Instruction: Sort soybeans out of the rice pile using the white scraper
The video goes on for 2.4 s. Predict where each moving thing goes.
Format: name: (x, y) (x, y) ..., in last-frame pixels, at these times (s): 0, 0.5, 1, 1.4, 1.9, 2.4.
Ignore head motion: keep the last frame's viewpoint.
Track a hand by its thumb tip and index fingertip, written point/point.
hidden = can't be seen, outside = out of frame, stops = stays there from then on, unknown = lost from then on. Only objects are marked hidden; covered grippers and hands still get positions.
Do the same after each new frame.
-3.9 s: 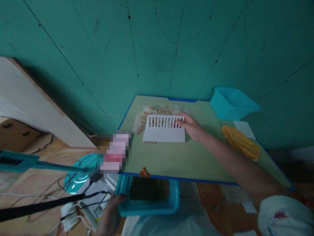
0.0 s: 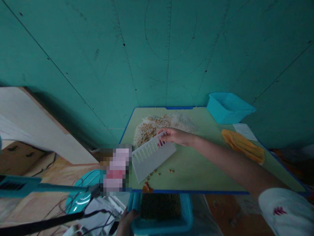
white slotted scraper: (153, 157) (160, 155) (169, 154) (177, 158) (180, 168) (187, 169)
teal plastic bin with beans: (160, 212) (163, 210) (165, 209) (171, 208) (179, 206) (172, 208)
left hand: (138, 211)/(137, 204) (141, 208)/(141, 198) (143, 206)/(144, 198) (149, 203)/(150, 193) (158, 200)/(158, 189) (151, 203)/(150, 194)
right hand: (159, 140)/(157, 137) (167, 139)/(166, 137) (175, 139)/(174, 136) (187, 147)/(186, 143) (193, 159)/(192, 155) (206, 160)/(204, 156)

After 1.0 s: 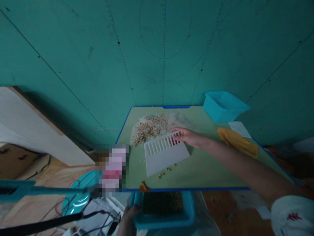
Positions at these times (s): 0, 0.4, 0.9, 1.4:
white slotted scraper: (166, 153) (173, 156) (177, 167) (183, 167)
teal plastic bin with beans: (162, 208) (169, 206) (176, 204) (169, 207)
left hand: (141, 205)/(142, 198) (147, 202)/(147, 192) (155, 199)/(155, 188) (148, 202)/(148, 193)
right hand: (171, 138)/(171, 135) (183, 146)/(183, 142) (190, 158)/(189, 153) (201, 158)/(200, 154)

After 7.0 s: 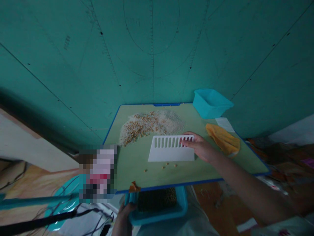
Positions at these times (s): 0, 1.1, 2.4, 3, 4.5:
white slotted scraper: (172, 149) (187, 179) (184, 147) (175, 148) (157, 187)
right hand: (181, 143)/(182, 139) (199, 169)/(197, 165) (195, 140)/(197, 139) (184, 140)/(185, 139) (178, 199)/(169, 206)

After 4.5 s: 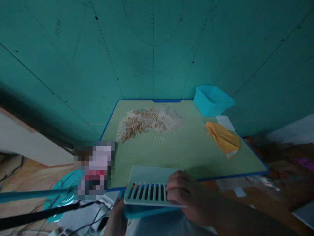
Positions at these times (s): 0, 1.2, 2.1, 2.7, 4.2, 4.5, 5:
white slotted scraper: (155, 186) (152, 132) (138, 134) (140, 141) (185, 141) (181, 149) (190, 144)
teal plastic bin with beans: hidden (151, 202) (153, 201) (149, 203) (155, 200) (156, 200) (163, 200)
right hand: (176, 198)/(167, 204) (168, 129)/(163, 131) (154, 132)/(150, 133) (155, 137)/(151, 139) (196, 143)/(193, 142) (193, 152)/(190, 150) (201, 137)/(200, 137)

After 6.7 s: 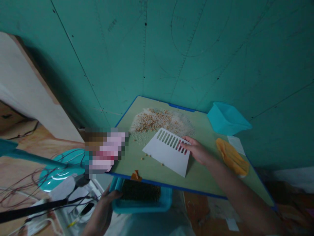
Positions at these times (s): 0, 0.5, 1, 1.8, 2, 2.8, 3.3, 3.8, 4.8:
white slotted scraper: (169, 151) (167, 159) (169, 171) (164, 158) (158, 162) (159, 160) (161, 159) (159, 136) (154, 145)
teal plastic bin with beans: (141, 195) (142, 195) (147, 196) (143, 197) (140, 197) (135, 203) stops
left hand: (124, 191)/(124, 173) (124, 190)/(125, 173) (127, 191)/(130, 176) (122, 193)/(126, 178) (119, 195)/(122, 176) (112, 202)/(118, 180) (109, 204)/(115, 182) (110, 206)/(115, 186) (110, 206)/(114, 187)
right hand: (179, 144)/(180, 143) (178, 149)/(178, 148) (181, 160)/(181, 160) (174, 147)/(174, 148) (168, 150)/(169, 151) (168, 147)/(168, 149) (173, 148)/(172, 148) (169, 130)/(169, 130) (164, 138)/(164, 138)

